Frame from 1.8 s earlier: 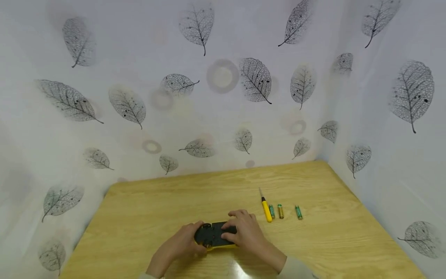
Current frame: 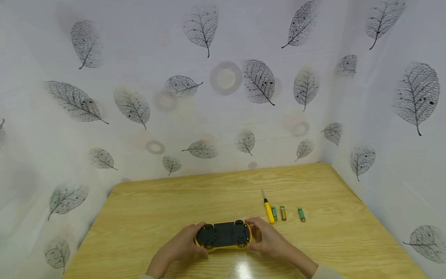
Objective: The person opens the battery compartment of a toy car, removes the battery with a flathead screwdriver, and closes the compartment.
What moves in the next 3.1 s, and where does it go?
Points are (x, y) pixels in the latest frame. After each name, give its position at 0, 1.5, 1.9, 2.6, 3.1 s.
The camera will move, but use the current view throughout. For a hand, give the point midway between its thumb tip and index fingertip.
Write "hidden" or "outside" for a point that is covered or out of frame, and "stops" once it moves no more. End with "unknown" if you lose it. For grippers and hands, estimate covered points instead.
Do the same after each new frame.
yellow toy car: (224, 235) (223, 229) (224, 222) (222, 217) (222, 212)
left hand: (208, 239) (205, 229) (203, 222) (201, 218) (202, 214)
right hand: (244, 235) (243, 224) (244, 225) (242, 216) (241, 210)

